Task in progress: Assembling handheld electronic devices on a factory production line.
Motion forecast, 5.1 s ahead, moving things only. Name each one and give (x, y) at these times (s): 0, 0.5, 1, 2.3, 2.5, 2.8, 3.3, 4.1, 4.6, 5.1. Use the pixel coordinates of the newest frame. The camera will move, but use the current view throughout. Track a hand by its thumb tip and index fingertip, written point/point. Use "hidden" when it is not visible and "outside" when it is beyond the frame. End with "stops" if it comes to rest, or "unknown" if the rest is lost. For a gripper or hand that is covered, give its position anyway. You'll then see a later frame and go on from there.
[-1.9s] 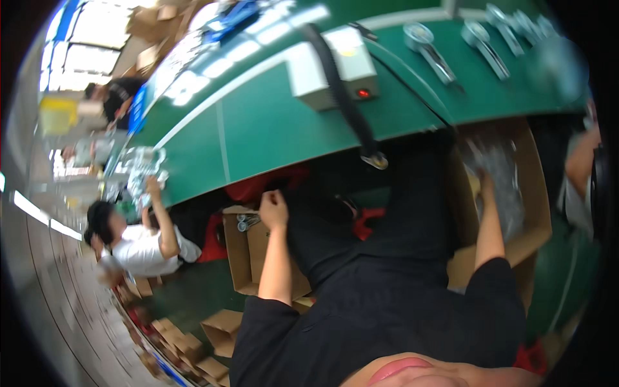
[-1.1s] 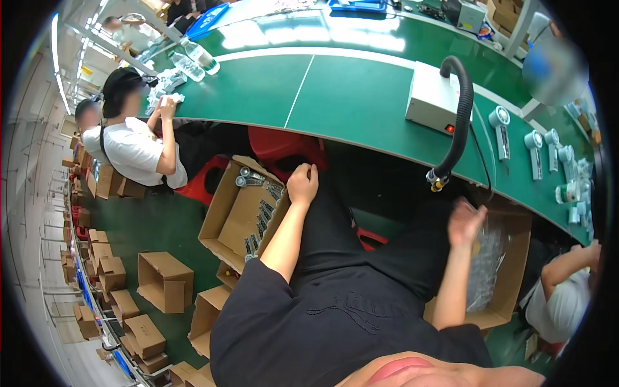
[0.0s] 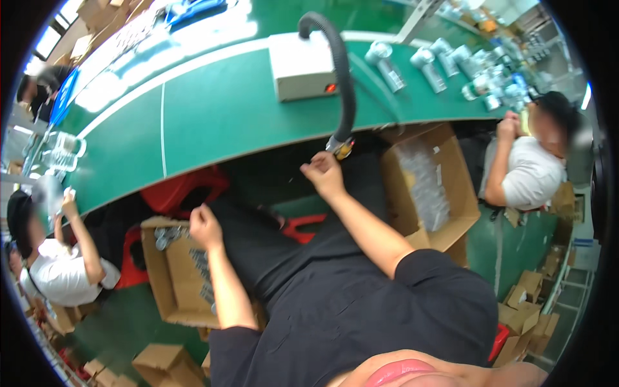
light blue handheld fan: hidden hidden hidden hidden (102, 146) (102, 146) (102, 146) (123, 134) (314, 185) (323, 174)
clear plastic cover: (317, 163) (324, 157) (318, 175) hidden hidden hidden hidden (395, 175) (396, 180) (396, 184)
left hand: (203, 204)/(205, 209) (203, 202)/(205, 208) (221, 184)/(222, 189) (241, 270)/(90, 255) (262, 323)/(124, 354) (287, 299)/(234, 275) unknown
right hand: (305, 165)/(313, 161) (329, 150)/(318, 153) (324, 163)/(318, 160) (406, 164)/(391, 160) (407, 160)/(392, 157) (399, 162)/(385, 158) (404, 158)/(391, 156) (406, 167)/(391, 160) stops

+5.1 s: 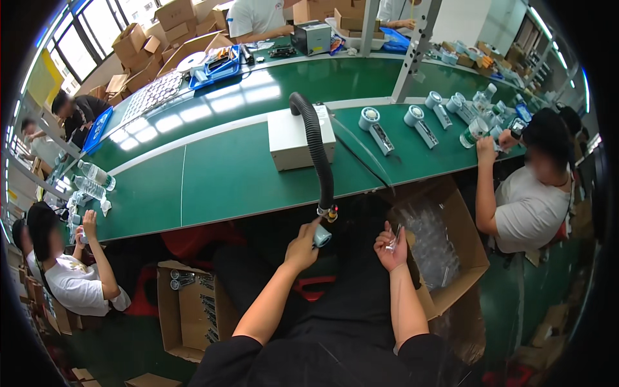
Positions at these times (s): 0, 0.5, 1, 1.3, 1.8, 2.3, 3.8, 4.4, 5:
light blue handheld fan: (320, 237) (320, 241) (329, 233) (323, 231) (321, 237) (249, 262) (318, 315) (325, 369) (323, 368)
clear plastic cover: (392, 242) (392, 239) (392, 238) (391, 238) (341, 228) (314, 243) (334, 307) (345, 365) (345, 359)
left hand: (316, 247)/(317, 219) (310, 223)/(320, 222) (314, 212)/(321, 210) (304, 214)/(322, 213) (301, 218)/(317, 218) (226, 255)/(227, 246) (278, 273)/(309, 293) (311, 371)/(336, 357) (291, 370)/(326, 365)
right hand: (402, 225)/(388, 221) (401, 224)/(387, 221) (401, 224)/(386, 220) (401, 224)/(383, 219) (348, 217)/(336, 220) (313, 230)/(308, 232) (345, 281)/(327, 294) (405, 375)/(364, 363) (394, 363)/(370, 363)

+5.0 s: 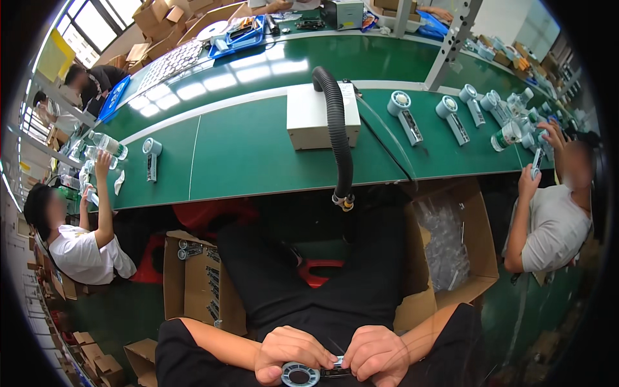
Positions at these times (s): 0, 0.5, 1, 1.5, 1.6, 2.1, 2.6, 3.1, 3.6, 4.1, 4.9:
light blue handheld fan: (311, 372) (316, 276) (449, 199) (444, 121) (441, 128) (432, 130) stops
light blue handheld fan: (152, 158) (152, 158) (152, 158) (144, 166) (156, 166) (322, 245) (324, 232) (332, 229) (338, 219) stops
clear plastic cover: (336, 366) (336, 269) hidden hidden hidden hidden hidden hidden hidden hidden hidden
clear plastic cover: hidden hidden hidden hidden hidden hidden hidden (443, 231) (413, 235) (394, 231) (384, 224)
left hand: (278, 372)/(315, 369) (284, 231)/(306, 257) (212, 179)/(205, 168) (151, 166)/(143, 161) (157, 168)/(154, 162) (321, 256)/(323, 231) (314, 218)/(327, 214) (333, 228)/(330, 215) (348, 222)/(334, 202) (341, 207)/(334, 195) (323, 198)/(342, 202)
right hand: (384, 376)/(361, 372) (340, 272)/(330, 263) (452, 226)/(426, 212) (443, 140)/(453, 134) (439, 145)/(450, 138) (446, 202)/(450, 201) (418, 223)/(426, 219) (453, 226)/(447, 216) (427, 223)/(421, 215) (402, 222)/(400, 217) (392, 216)/(387, 216)

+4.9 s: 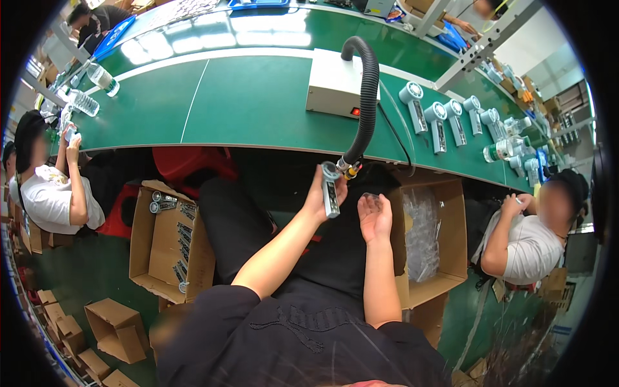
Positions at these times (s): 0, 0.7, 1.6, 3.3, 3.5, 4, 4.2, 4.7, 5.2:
light blue handheld fan: (331, 189) (330, 179) (255, 210) (232, 287) (215, 312) (187, 365) (196, 359) (325, 253) (469, 127)
clear plastic cover: (372, 202) (371, 189) (326, 181) (265, 267) (250, 293) (235, 354) (248, 349) hidden hidden
left hand: (318, 165)/(337, 172) (314, 160)/(333, 160) (239, 195)/(250, 189) (231, 241)/(247, 252) (207, 267)/(228, 269) (205, 337)/(239, 333) (213, 334)/(252, 330) (294, 208)/(296, 209) (181, 90)/(161, 72)
right hand: (382, 195)/(377, 195) (382, 182)/(377, 184) (339, 175)/(332, 181) (269, 272)/(263, 250) (248, 267)/(234, 267) (264, 376)/(245, 361) (292, 379)/(273, 357) (332, 260)/(317, 242) (455, 134)/(464, 130)

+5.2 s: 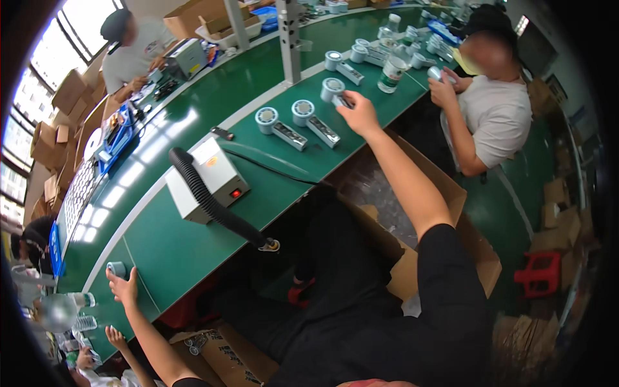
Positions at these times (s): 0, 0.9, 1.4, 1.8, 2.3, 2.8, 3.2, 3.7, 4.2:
light blue handheld fan: (118, 273) (275, 270) (275, 268) (271, 268) (272, 265) (272, 243) (273, 243) (283, 249) (282, 250)
clear plastic cover: hidden hidden hidden hidden hidden (387, 199) (302, 223) hidden hidden
left hand: (128, 269)/(105, 268) (293, 270)/(265, 257) (287, 263)/(264, 251) (263, 255)/(265, 246) (269, 252)/(259, 245) (245, 233)/(258, 226) (255, 242)/(270, 230) (263, 240)/(271, 233) (292, 249)/(266, 241)
right hand: (338, 107)/(343, 93) (364, 191)/(370, 175) (357, 191)/(369, 176) (365, 188)/(374, 177) (385, 195)/(390, 183) (393, 184)/(384, 181) (312, 212)/(303, 216) (288, 217)/(283, 226) (302, 218)/(293, 227)

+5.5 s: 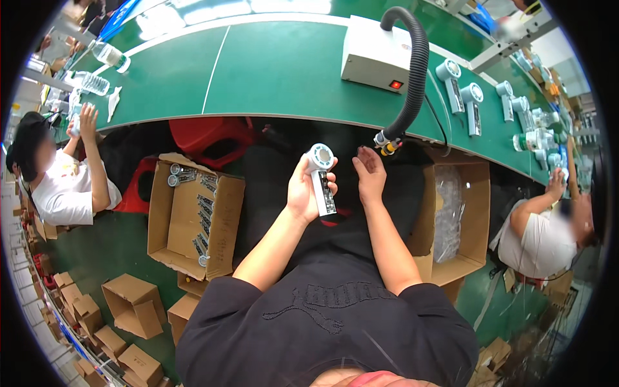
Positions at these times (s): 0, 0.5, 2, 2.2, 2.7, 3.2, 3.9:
light blue handheld fan: (322, 178) (282, 158) (265, 166) (270, 165) (318, 211) (342, 298) (343, 238)
clear plastic cover: (365, 160) (338, 181) (309, 210) (314, 210) (338, 223) (366, 299) (360, 245)
left hand: (302, 155)/(325, 152) (255, 144)/(272, 134) (227, 152)/(247, 133) (235, 152)/(255, 131) (296, 166)/(305, 186) (311, 290)/(330, 282) (332, 198)/(341, 219)
right hand: (355, 158)/(362, 147) (332, 193)/(338, 172) (319, 200)/(298, 204) (325, 196)/(301, 201) (342, 196)/(322, 215) (383, 314)/(360, 294) (360, 238)/(347, 231)

